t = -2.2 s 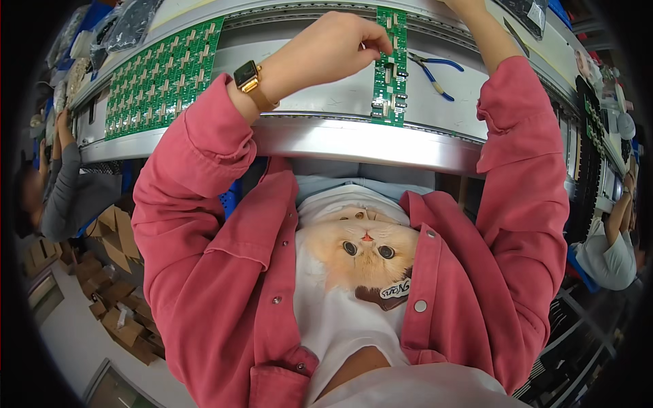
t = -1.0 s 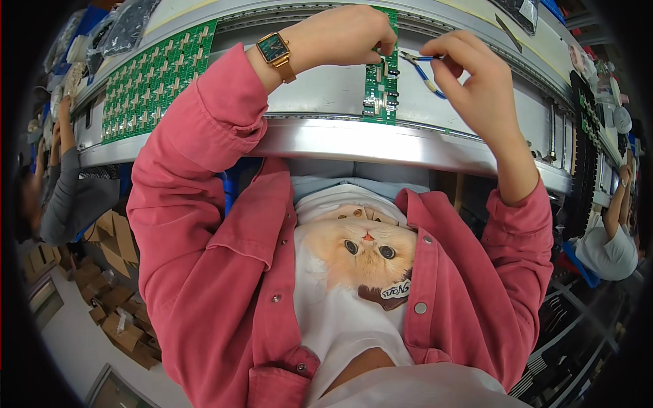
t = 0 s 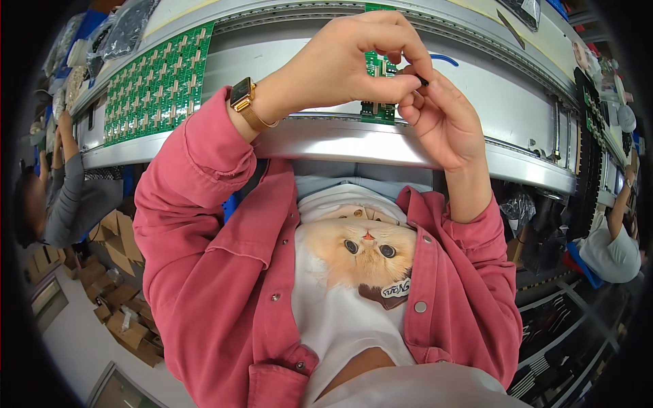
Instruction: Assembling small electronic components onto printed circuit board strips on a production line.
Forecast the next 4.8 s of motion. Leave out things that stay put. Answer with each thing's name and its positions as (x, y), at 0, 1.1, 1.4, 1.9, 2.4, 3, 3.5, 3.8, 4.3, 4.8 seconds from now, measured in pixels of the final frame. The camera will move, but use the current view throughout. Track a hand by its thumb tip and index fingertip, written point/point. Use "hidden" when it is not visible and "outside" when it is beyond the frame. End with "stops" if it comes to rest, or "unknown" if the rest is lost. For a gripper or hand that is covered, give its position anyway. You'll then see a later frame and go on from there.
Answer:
small black capacitor: (420, 80) (366, 70) (366, 70) (366, 70) (367, 71) (367, 71) (367, 71) (367, 71) hidden hidden
small black capacitor: hidden (421, 93) (420, 96) (421, 90) (413, 68) (392, 63) stops
small black capacitor: hidden hidden hidden hidden hidden hidden hidden (380, 15) (371, 61) (367, 78)
left hand: (405, 81)/(416, 74) (363, 73)/(367, 68) (362, 72)/(366, 69) (362, 72)/(367, 70) outside outside outside (363, 18)/(369, 18) (360, 66)/(372, 58) (358, 80)/(366, 75)
right hand: (428, 86)/(409, 75) (423, 101)/(422, 87) (423, 102)/(420, 86) (426, 97)/(420, 82) (423, 75)/(413, 62) (403, 66)/(394, 59) (403, 65)/(395, 61) (403, 65)/(395, 60) outside outside

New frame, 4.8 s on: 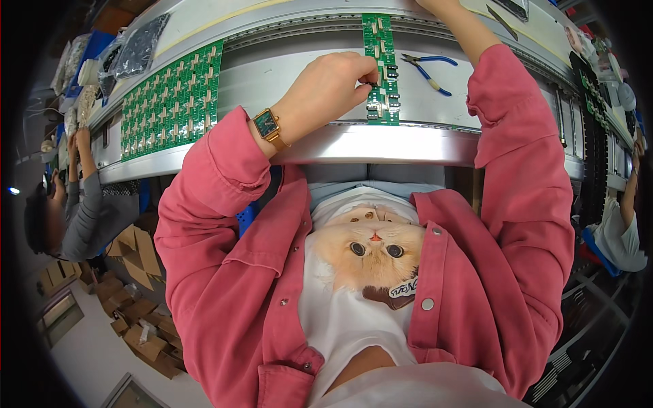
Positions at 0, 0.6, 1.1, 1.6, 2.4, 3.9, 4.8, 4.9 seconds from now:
small black capacitor: hidden hidden hidden hidden outside (367, 52) stops
left hand: (363, 85)/(370, 80) (362, 88)/(368, 81) (328, 8)/(328, 7) outside (346, 4)/(345, 3) (359, 49)/(361, 46) outside outside
right hand: outside outside (401, 49)/(390, 43) (399, 47)/(390, 43) (397, 48)/(389, 47) outside (394, 40)/(382, 35) (395, 42)/(384, 37)

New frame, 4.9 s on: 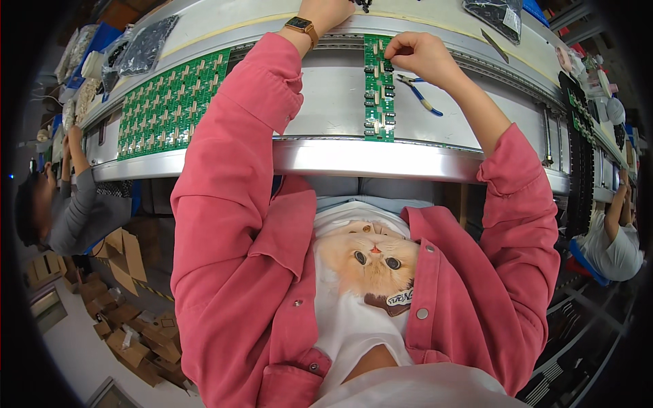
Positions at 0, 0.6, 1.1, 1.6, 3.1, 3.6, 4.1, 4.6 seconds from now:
small black capacitor: hidden (359, 9) (370, 20) (364, 34) (371, 69) (368, 71) (366, 75) (365, 76)
left hand: (344, 8)/(342, 9) (357, 18)/(362, 15) (366, 23)/(371, 20) (361, 33)/(365, 30) (364, 69)/(370, 66) (361, 70)/(368, 66) (360, 76)/(364, 71) (360, 76)/(363, 73)
right hand: (395, 61)/(385, 57) (395, 64)/(386, 62) (396, 63)/(387, 62) (400, 57)/(389, 56) (402, 18)/(397, 16) (400, 52)/(387, 41) (397, 57)/(385, 49) (397, 58)/(385, 51)

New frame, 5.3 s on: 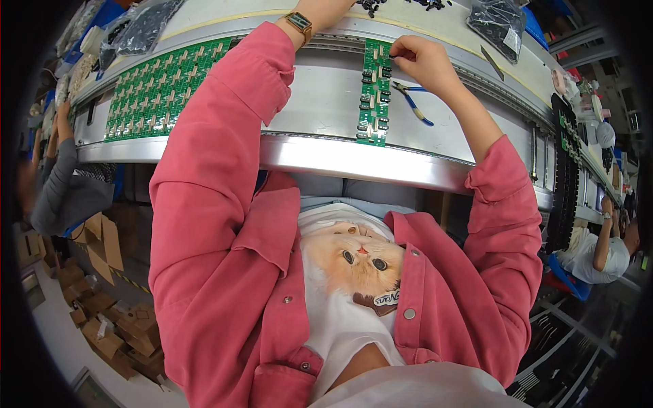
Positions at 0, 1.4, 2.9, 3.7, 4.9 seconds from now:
small black capacitor: hidden (367, 23) (375, 52) stops
left hand: (347, 8)/(344, 10) (362, 27)/(363, 28) (365, 49)/(367, 49) (341, 4)/(338, 4) (363, 26)/(368, 22)

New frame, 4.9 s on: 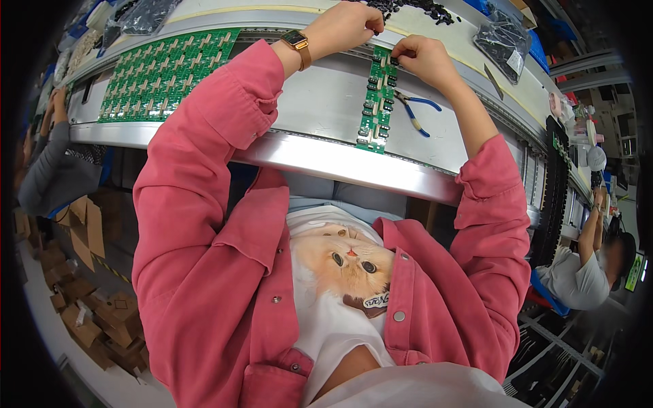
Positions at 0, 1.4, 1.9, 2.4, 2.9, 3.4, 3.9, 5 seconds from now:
green circuit board strip: (379, 99) (379, 99) (379, 99) (395, 106) (406, 111) (556, 199) (554, 209) hidden
small black capacitor: (375, 32) (374, 63) (381, 63) hidden hidden hidden hidden hidden
left hand: (372, 33)/(377, 29) (362, 62)/(367, 57) (322, 137)/(328, 122) (330, 132)/(330, 122) (328, 135)/(329, 126) (318, 133)/(320, 127) (314, 131)/(315, 127) (329, 142)/(335, 132)
right hand: (404, 58)/(396, 56) (414, 95)/(404, 91) (401, 101)/(414, 74) (382, 98)/(417, 66) (401, 99)/(436, 69) (564, 173)/(571, 187) (560, 202)/(561, 218) (248, 78)/(252, 84)

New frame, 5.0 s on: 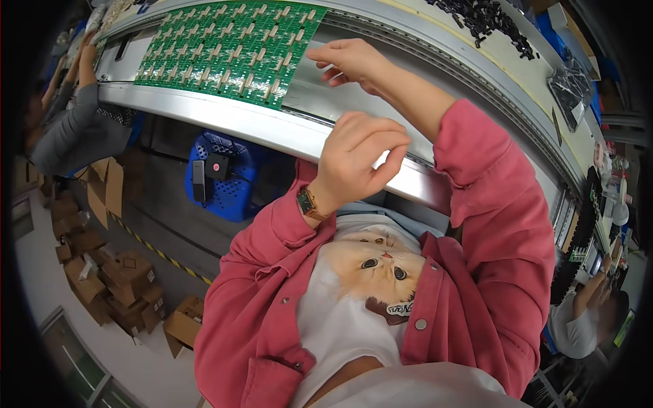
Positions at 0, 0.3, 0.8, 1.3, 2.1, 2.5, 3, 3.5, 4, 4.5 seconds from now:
green circuit board strip: (290, 56) (290, 58) (388, 71) (468, 131) (464, 127) stops
small black capacitor: hidden hidden hidden hidden hidden hidden hidden (483, 158) (457, 156) hidden
left hand: (395, 148)/(405, 140) (397, 151)/(406, 145) (405, 177)/(412, 169) (391, 159)/(404, 153) (389, 153)/(401, 146) (419, 61)/(429, 45) (443, 15)/(448, 13) (446, 90)/(456, 83) (425, 149)/(437, 141) (423, 148)/(435, 144)
right hand: (311, 58)/(313, 65) (300, 57)/(301, 65) (403, 71)/(401, 78) (473, 132)/(473, 140) (468, 127)/(466, 134) (484, 66)/(484, 62) (478, 44)/(477, 39) (481, 163)/(480, 151) (462, 165)/(459, 157) unknown

